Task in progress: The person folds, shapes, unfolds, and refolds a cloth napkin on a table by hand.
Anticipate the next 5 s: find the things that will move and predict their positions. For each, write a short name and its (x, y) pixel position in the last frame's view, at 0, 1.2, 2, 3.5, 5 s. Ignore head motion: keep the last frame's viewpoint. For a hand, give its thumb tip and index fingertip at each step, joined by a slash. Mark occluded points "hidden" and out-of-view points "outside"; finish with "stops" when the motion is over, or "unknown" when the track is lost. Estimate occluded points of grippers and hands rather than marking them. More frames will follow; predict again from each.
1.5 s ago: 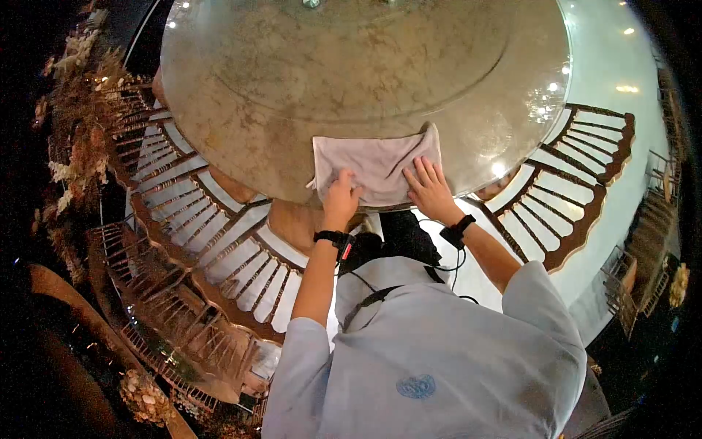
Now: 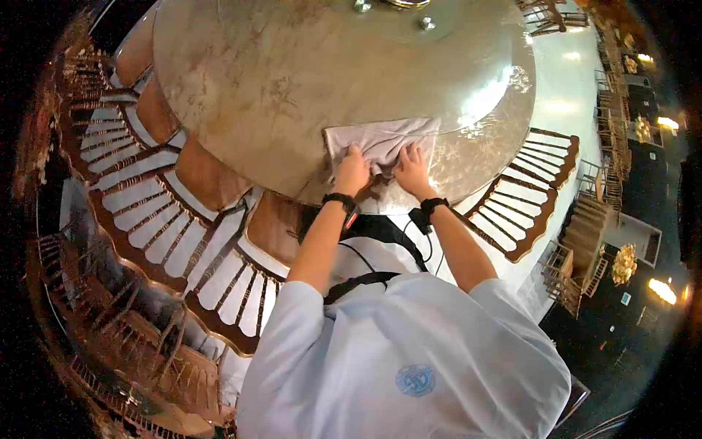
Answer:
pale pink cloth napkin: (381, 146) (404, 176) (355, 157) (375, 168) (369, 164)
left hand: (367, 160)/(355, 149) (383, 195)/(376, 188) (325, 180)/(312, 174) (353, 194)/(341, 187) (337, 186)/(329, 180)
right hand: (398, 167)/(403, 145) (430, 203)/(428, 184) (383, 184)/(384, 165) (403, 193)/(400, 182) (403, 187)/(397, 177)

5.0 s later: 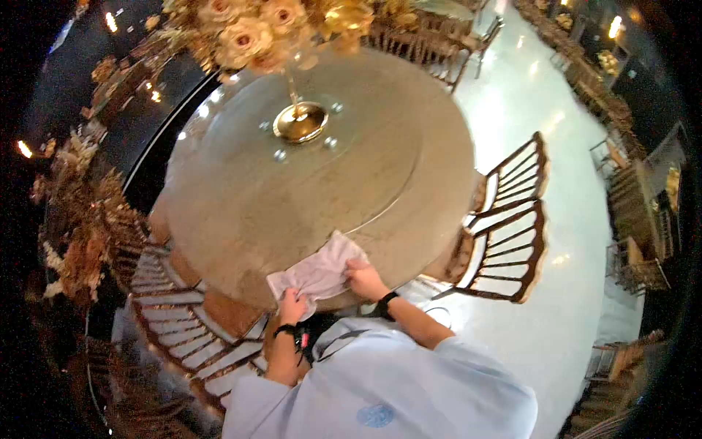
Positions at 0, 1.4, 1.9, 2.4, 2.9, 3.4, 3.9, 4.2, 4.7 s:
right hand: (352, 281)/(345, 275) (347, 285)/(340, 269) (335, 294)/(327, 275) (334, 287)/(324, 270) (339, 292)/(339, 284) (333, 308)/(337, 286) (339, 297)/(332, 277) (336, 279)/(327, 266) (334, 301)/(329, 284)

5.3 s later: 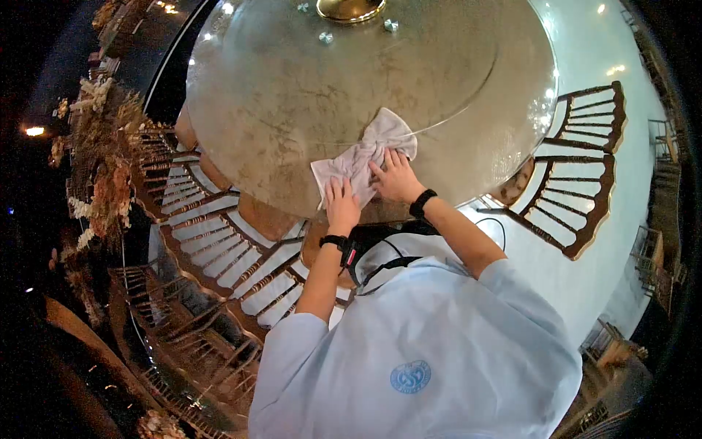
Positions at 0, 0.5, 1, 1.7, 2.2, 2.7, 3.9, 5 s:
pale pink cloth napkin: (365, 159) (362, 136) (360, 127) (364, 140) (416, 167) (442, 178) (403, 170) (386, 161)
left hand: (356, 198)/(345, 178) (350, 171)/(342, 151) (347, 152)/(337, 130) (348, 173)/(343, 151) (386, 198)/(388, 180) (407, 201)/(414, 186) (383, 217)/(381, 207) (333, 148)/(332, 139)
right hand: (376, 186)/(372, 160) (369, 166)/(367, 144) (365, 161)/(366, 139) (392, 175)/(389, 156) (456, 188)/(451, 178) (467, 208)/(471, 187) (436, 191)/(430, 177) (459, 135)/(460, 133)

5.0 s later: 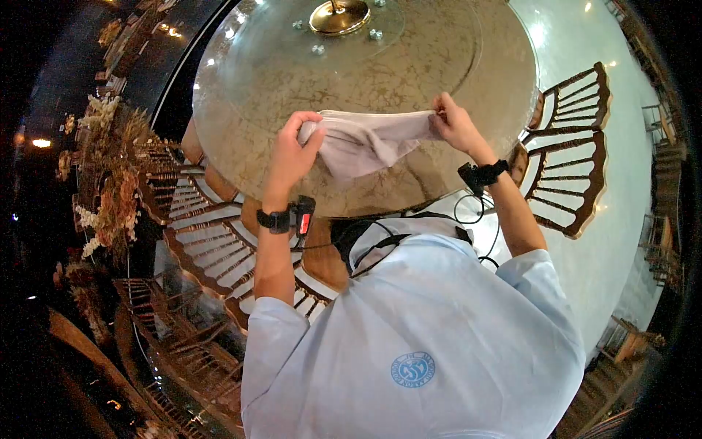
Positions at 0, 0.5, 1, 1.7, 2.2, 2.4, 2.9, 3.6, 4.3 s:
pale pink cloth napkin: (367, 140) (364, 159) (348, 121) (358, 129) (375, 175) (373, 175) (377, 172) (382, 175) (388, 179)
left hand: (317, 127)/(317, 121) (342, 131)/(345, 119) (256, 120)/(255, 110) (272, 121)/(270, 117) (322, 195)/(320, 193) (321, 176)/(320, 175) (337, 195)/(332, 187) (341, 204)/(339, 199) (358, 210)/(349, 191)
right hand: (436, 115)/(437, 113) (388, 171)/(391, 160) (447, 96)/(453, 84) (437, 83)/(443, 71) (436, 197)/(437, 184) (434, 157)/(432, 151) (428, 167)/(428, 161) (437, 181)/(433, 176) (424, 193)/(417, 168)

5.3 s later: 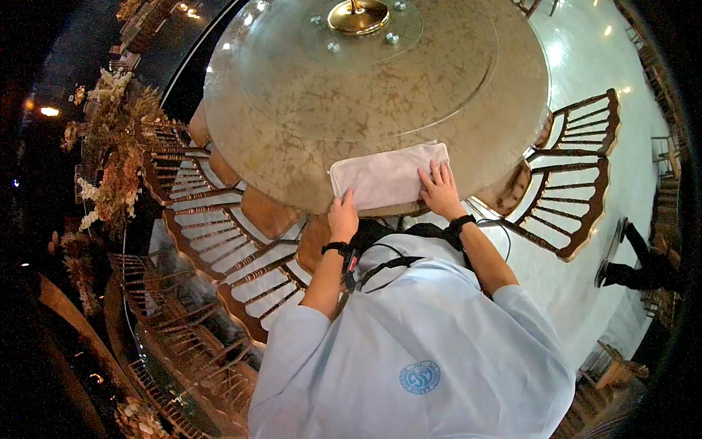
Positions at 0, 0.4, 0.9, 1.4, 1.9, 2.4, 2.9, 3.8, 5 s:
pale pink cloth napkin: (389, 178) (388, 177) (388, 173) (389, 170) (389, 169) (388, 163) (387, 159) (385, 149) (383, 141)
left hand: (353, 208)/(349, 189) (353, 207)/(350, 189) (353, 201)/(347, 184) (360, 201)/(356, 181) (366, 200)/(362, 179) (365, 194)/(361, 172) unknown
right hand: (424, 192)/(420, 170) (423, 190)/(419, 168) (422, 186)/(418, 164) (416, 193)/(412, 171) (417, 191)/(411, 169) (416, 184)/(410, 163) (415, 179)/(409, 157) (413, 169)/(407, 147) (419, 180)/(417, 160)

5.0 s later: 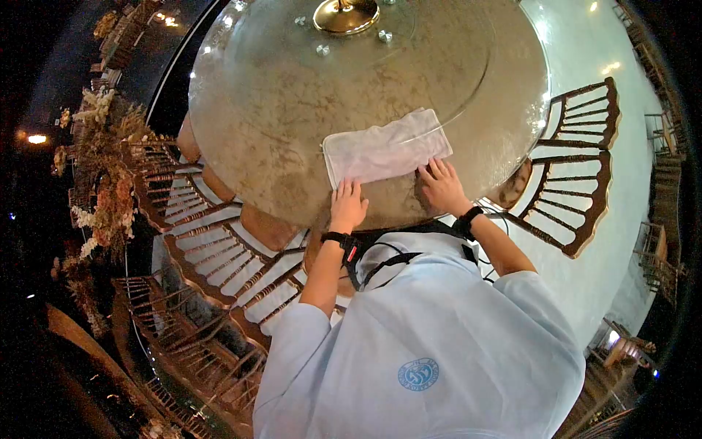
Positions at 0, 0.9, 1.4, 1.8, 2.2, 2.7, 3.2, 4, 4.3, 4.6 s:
pale pink cloth napkin: (385, 149) (380, 135) (379, 130) (380, 129) (379, 129) (375, 129) (352, 131) (343, 148) (363, 158) (404, 172)
left hand: (366, 201)/(356, 180) (363, 171)/(348, 156) (357, 159)/(344, 146) (350, 169)/(339, 151) (350, 157)/(338, 142) (337, 159)/(327, 143) (314, 167)/(304, 153) (308, 175)/(296, 164) (320, 191)/(315, 178) (358, 209)/(360, 201)
right hand: (425, 188)/(421, 167) (412, 158)/(412, 141) (428, 157)/(425, 141) (436, 157)/(435, 136) (432, 149)/(432, 131) (426, 150)/(430, 130) (397, 159)/(399, 138) (402, 181)/(403, 180) (429, 181)/(429, 179) (471, 185)/(471, 180)

